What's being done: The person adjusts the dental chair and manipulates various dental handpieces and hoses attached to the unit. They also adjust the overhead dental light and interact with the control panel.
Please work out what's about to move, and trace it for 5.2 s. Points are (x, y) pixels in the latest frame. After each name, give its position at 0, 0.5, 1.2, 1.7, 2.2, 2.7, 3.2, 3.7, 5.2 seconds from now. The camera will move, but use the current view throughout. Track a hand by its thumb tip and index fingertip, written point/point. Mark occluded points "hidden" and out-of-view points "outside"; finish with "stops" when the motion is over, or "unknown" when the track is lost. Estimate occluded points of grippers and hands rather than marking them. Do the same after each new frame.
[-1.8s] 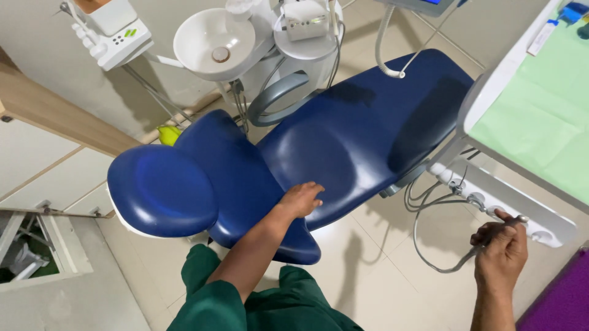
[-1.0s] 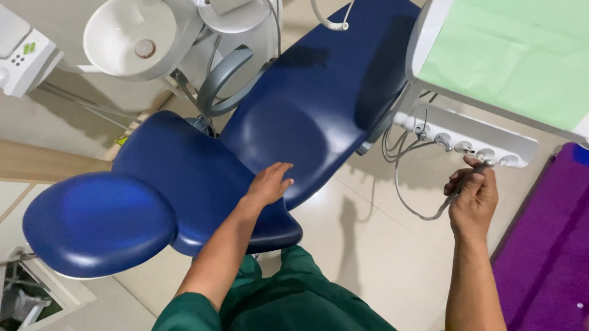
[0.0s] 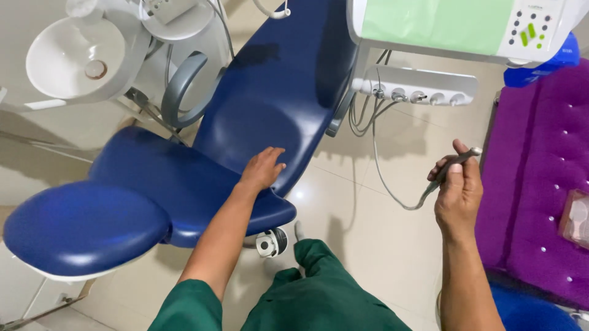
dark gray dental handpiece: (455, 162) (469, 160) (477, 120) (471, 121) (466, 120) (470, 120) (480, 121) (467, 119) (484, 115)
left hand: (282, 166)/(282, 149) (337, 153)/(333, 140) (385, 134)/(377, 123) (415, 127)/(407, 118) (396, 136)/(388, 127) (394, 138)/(385, 129) (436, 153)/(427, 132) (467, 156)/(453, 151) (482, 156)/(474, 155)
right hand: (457, 163)/(454, 143) (472, 158)/(461, 148) (483, 119)/(464, 112) (476, 122)/(457, 116) (470, 123)/(449, 116) (475, 123)/(455, 116) (485, 123)/(464, 116) (480, 117)/(458, 110) (509, 101)/(490, 92)

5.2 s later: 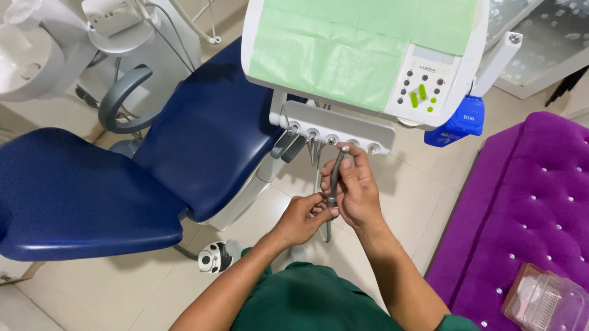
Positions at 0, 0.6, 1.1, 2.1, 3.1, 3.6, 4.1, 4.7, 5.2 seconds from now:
dark gray dental handpiece: (336, 171) (328, 189) (333, 189) (327, 193) (308, 187) (280, 197) (339, 195) (359, 146) (352, 150)
left hand: (337, 213)/(335, 210) (325, 170)/(333, 169) (330, 175)/(336, 176) (319, 179)/(326, 176) (313, 219)/(319, 213) (279, 213)/(285, 204) (313, 219)/(314, 202) (303, 216)/(303, 204) (286, 220)/(286, 210)
right hand: (347, 161)/(335, 150) (336, 189)/(334, 165) (344, 191)/(337, 165) (333, 195)/(326, 171) (323, 185)/(314, 168) (282, 216)/(276, 205) (326, 209)/(327, 202) (352, 148)/(356, 144) (347, 149)/(353, 144)

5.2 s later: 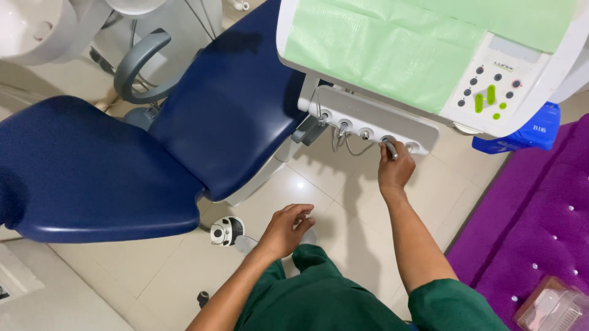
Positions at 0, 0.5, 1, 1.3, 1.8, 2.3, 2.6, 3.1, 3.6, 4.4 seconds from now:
silver dental handpiece with light: (343, 128) (343, 128) (339, 138) (310, 168) (292, 166) (286, 160) (285, 161) (286, 165) (292, 173) (287, 181)
left hand: (312, 220)/(312, 207) (283, 226)/(283, 216) (250, 225)/(250, 216) (270, 213)/(265, 198) (298, 201)/(294, 187) (297, 198)/(288, 183) (299, 200)/(288, 184) (296, 204)/(285, 186) (284, 214)/(272, 191) (215, 206)/(203, 194)
right hand: (381, 143)/(388, 138) (332, 161)/(344, 155) (342, 141)/(341, 134) (313, 167)/(310, 160) (295, 164)/(282, 160) (291, 162)/(275, 163) (291, 163)/(275, 167) (290, 166)/(274, 168) (298, 173)/(283, 174) (292, 180)/(279, 181)

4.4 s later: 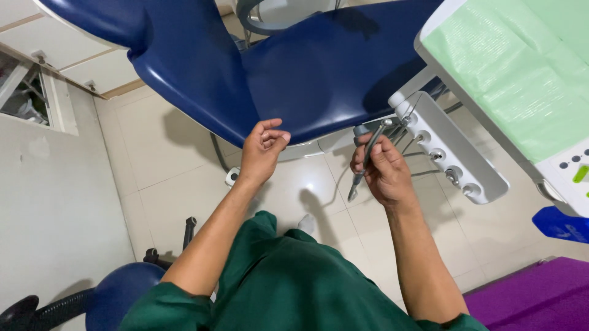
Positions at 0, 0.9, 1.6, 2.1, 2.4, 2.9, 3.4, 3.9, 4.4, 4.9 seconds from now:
silver dental handpiece with light: (372, 144) (370, 147) (372, 148) (364, 144) (361, 146) (352, 155) (360, 153) stops
left hand: (288, 136)/(281, 122) (343, 125)/(349, 117) (348, 99)/(372, 103) (337, 92)/(366, 95) (343, 95)/(361, 94) (327, 84)/(359, 88) (331, 87)/(368, 92) (335, 86)/(371, 91) (343, 86)/(376, 93) (343, 87)/(375, 94)
right hand: (377, 145)/(363, 142) (379, 145)/(361, 144) (382, 145)/(366, 144) (367, 151)/(356, 144) (363, 153)/(355, 145) (357, 161)/(347, 154) (364, 159)/(354, 151) stops

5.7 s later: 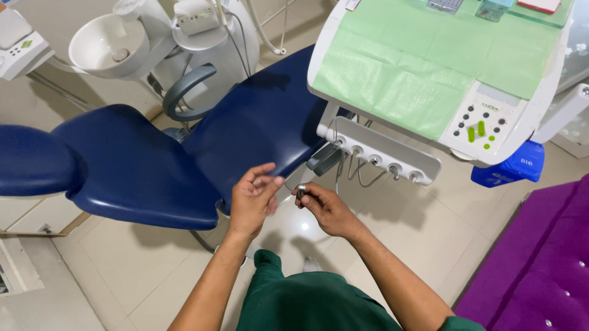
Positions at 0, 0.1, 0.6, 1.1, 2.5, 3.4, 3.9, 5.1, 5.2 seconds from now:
silver dental handpiece with light: (301, 192) (304, 192) (342, 159) (351, 138) (347, 151) (343, 153) stops
metal handpiece motor with pink label: (375, 161) (375, 161) (375, 161) hidden hidden (363, 166) (321, 192) (318, 182) (319, 182)
left hand: (274, 177)/(271, 166) (275, 190)/(278, 183) (248, 261)/(237, 246) (241, 257)/(234, 246) (237, 261)/(231, 253) (247, 261)/(240, 250) (325, 209)/(322, 197) (318, 200)/(329, 194) (323, 205)/(330, 189)
right hand: (302, 198)/(293, 193) (303, 197)/(295, 193) (341, 167)/(336, 163) (358, 145)/(351, 141) (360, 157)/(350, 151) (365, 171)/(362, 168) (323, 191)/(318, 184) (324, 180)/(316, 175) (329, 173)/(316, 171)

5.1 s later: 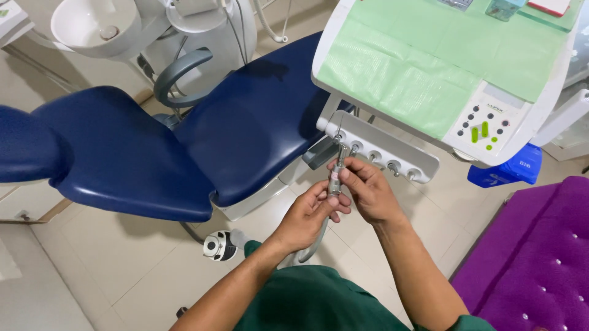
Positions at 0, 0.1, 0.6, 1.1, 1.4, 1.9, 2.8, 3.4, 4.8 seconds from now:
metal handpiece motor with pink label: (336, 177) (337, 177) (341, 173) (339, 174) (341, 173) (351, 169) (343, 163) (343, 168) (391, 157)
left hand: (334, 195)/(345, 189) (339, 201)/(346, 184) (343, 200)/(350, 183) (338, 197)/(348, 183) (334, 195)/(343, 193) (353, 200)/(351, 191) (349, 192)/(341, 185) (348, 198)/(342, 188) (284, 219)/(284, 207)
right hand: (342, 175)/(332, 169) (347, 168)/(333, 166) (356, 160)/(336, 162) (353, 165)/(337, 160) (350, 170)/(341, 162) (366, 161)/(347, 152) (352, 166)/(336, 148) (353, 173)/(338, 155) (391, 160)/(393, 151)

